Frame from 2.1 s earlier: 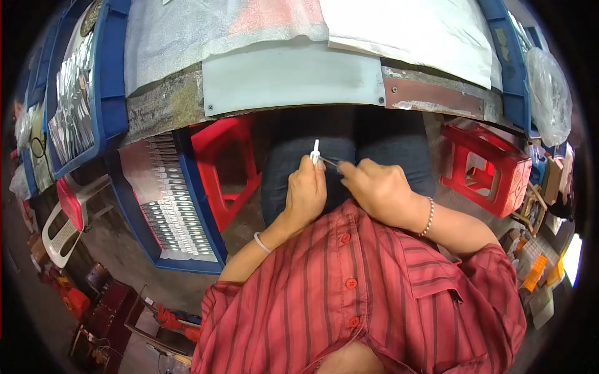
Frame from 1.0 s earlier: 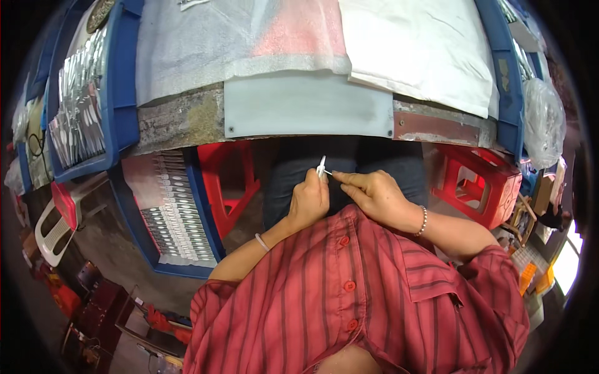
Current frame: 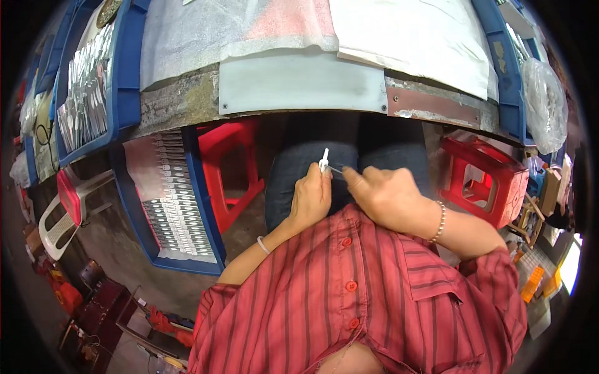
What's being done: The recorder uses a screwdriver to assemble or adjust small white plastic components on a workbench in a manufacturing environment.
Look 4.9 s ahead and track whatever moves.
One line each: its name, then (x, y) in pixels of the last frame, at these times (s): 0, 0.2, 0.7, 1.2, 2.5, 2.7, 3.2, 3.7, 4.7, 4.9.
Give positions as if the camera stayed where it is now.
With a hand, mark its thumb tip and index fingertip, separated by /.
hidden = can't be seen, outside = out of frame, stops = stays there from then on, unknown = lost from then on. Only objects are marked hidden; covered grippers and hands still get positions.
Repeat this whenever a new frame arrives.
screwdriver with gray and yellow handle: (345, 175) (353, 170) (351, 172) (351, 172) (352, 172) (346, 168) (352, 168) (368, 174) stops
left hand: (328, 171)/(323, 175) (323, 168)/(317, 173) (325, 166)/(320, 170) (322, 168)/(325, 179) (326, 169)/(321, 171) (325, 168)/(323, 172) (327, 166)/(324, 168) (324, 179)/(326, 169) (314, 165)/(316, 157) (316, 173)/(319, 166)
right hand: (361, 186)/(348, 169) (354, 177)/(347, 169) (343, 179)/(333, 163) (368, 195)/(354, 171) (347, 182)/(334, 164) (357, 183)/(332, 162) (352, 173)/(337, 162) (316, 195)/(314, 196) (310, 183)/(316, 194) (313, 193)/(320, 203)

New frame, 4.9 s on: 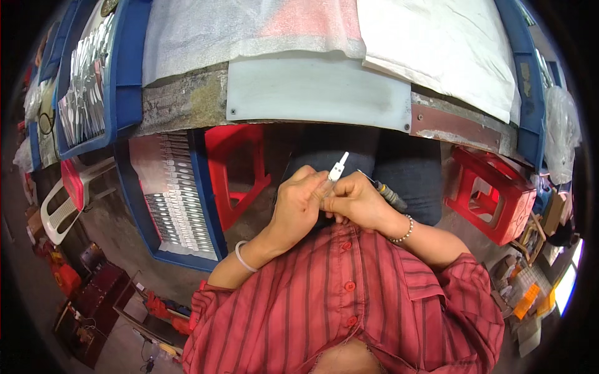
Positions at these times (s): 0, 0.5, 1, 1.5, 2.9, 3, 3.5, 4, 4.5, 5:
silver metal compass with white head: (330, 181) (328, 183) (325, 184) (321, 190) (301, 190) (300, 191) (316, 218) (313, 213) (301, 189) (218, 182)
left hand: (327, 182)/(330, 175) (324, 185)/(328, 180) (319, 187)/(324, 179) (315, 196)/(318, 187) (292, 190)/(310, 195) (291, 188)/(309, 193) (315, 205)/(330, 219) (311, 197)/(323, 215) (304, 195)/(303, 182) (283, 217)/(268, 169)
right hand: (321, 202)/(328, 213) (319, 203)/(328, 214) (316, 205)/(325, 216) (313, 213)/(322, 224) (343, 179)/(335, 183) (343, 178)/(335, 181) (331, 135)/(315, 149) (309, 139)/(304, 159) (329, 145)/(319, 137) (287, 225)/(276, 218)

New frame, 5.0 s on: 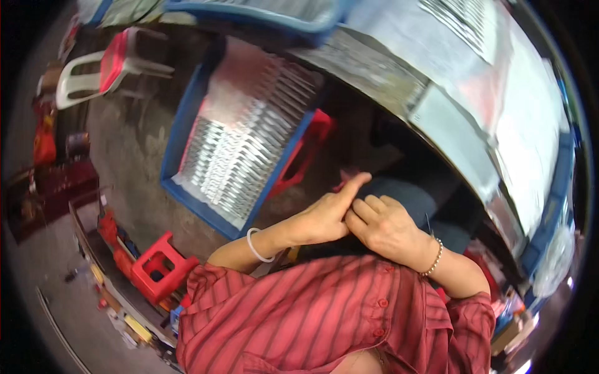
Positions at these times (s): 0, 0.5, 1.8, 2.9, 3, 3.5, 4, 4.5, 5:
silver metal compass with white head: (317, 157) (249, 111) hidden hidden hidden hidden hidden hidden hidden
left hand: (350, 221)/(364, 174) (278, 192)/(261, 167) (272, 190)/(263, 173) (186, 127)/(189, 116) (196, 122)/(203, 110) (204, 126)/(211, 115) (209, 143)/(208, 137) (215, 120)/(212, 131) (216, 125)/(212, 135)
right hand: (361, 230)/(357, 219) (259, 120)/(255, 110) (207, 120)/(207, 117) (425, 224)/(435, 206) (420, 227)/(433, 208) (416, 229)/(431, 208) (421, 231)/(433, 211) (239, 124)/(240, 119) (225, 122)/(229, 118)

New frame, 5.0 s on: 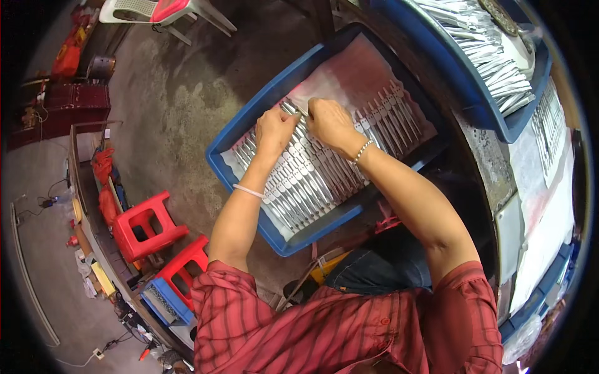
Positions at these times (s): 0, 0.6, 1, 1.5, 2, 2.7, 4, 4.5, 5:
silver metal compass with white head: (301, 113) (297, 110) (305, 111) (313, 105) (312, 108) (314, 107) (307, 116) stops
left hand: (297, 114)/(287, 122) (297, 116)/(286, 121) (301, 115)/(291, 118) (308, 127)/(308, 118) (301, 131)/(307, 125) (280, 128)/(281, 124) (300, 140)/(306, 122) stops
right hand: (312, 117)/(316, 114) (309, 115)/(313, 112) (315, 112)/(318, 107) (319, 109)/(324, 107) (324, 106)/(325, 99) (322, 122)/(321, 123) (315, 111)/(321, 108) stops

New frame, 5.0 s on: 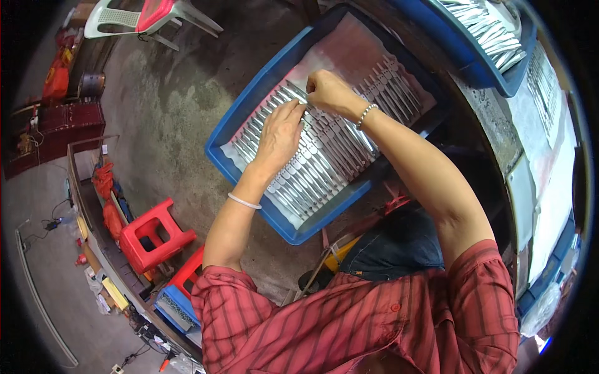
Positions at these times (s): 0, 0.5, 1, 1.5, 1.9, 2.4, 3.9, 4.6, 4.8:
screwdriver with gray and yellow handle: hidden hidden hidden (455, 261) (461, 251) (454, 244) (477, 268) (489, 255) (481, 261)
silver metal compass with white head: hidden hidden hidden hidden hidden hidden (487, 245) (453, 261) (456, 241)
left hand: (299, 125)/(303, 106) (299, 124)/(301, 106) (301, 132)/(305, 112) (431, 245)/(443, 219) (448, 249)/(462, 206) (532, 204)/(540, 196) (486, 251)/(485, 242) (455, 265)/(450, 264) (457, 247)/(451, 253)
right hand: (312, 97)/(313, 94) (311, 96)/(310, 93) (373, 115)/(374, 110) (452, 265)/(462, 254) (455, 249)/(457, 254) (450, 248)/(451, 242) (474, 263)/(475, 259) (483, 255)/(480, 251) (474, 266)/(484, 251)

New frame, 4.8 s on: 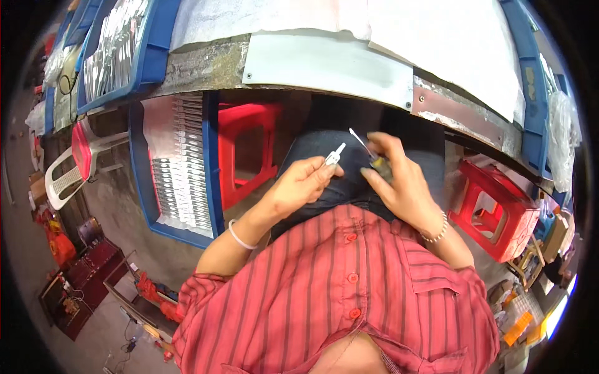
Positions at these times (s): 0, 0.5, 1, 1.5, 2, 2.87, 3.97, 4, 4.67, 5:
screwdriver with gray and yellow handle: (375, 160) (371, 169) (374, 165) (370, 171) (370, 168) (373, 165) (369, 160) stops
silver metal compass with white head: (329, 163) (334, 156) (338, 159) (338, 156) (338, 153) stops
left hand: (331, 168)/(338, 177) (339, 160)/(348, 170) (342, 165)/(337, 171) (343, 161)/(336, 165) (342, 159)/(334, 162) (342, 158)/(341, 170) (343, 158)/(335, 161) (343, 158)/(334, 161) (344, 156)/(336, 158) (344, 156)/(344, 166)
right hand: (370, 173)/(369, 146) (384, 193)/(378, 167) (383, 170)/(378, 158) (371, 187)/(364, 166) (369, 181)/(357, 158) (384, 186)/(376, 160) (365, 170)/(359, 150) (364, 169)/(357, 152) (366, 168)/(357, 151) (384, 188)/(374, 160)

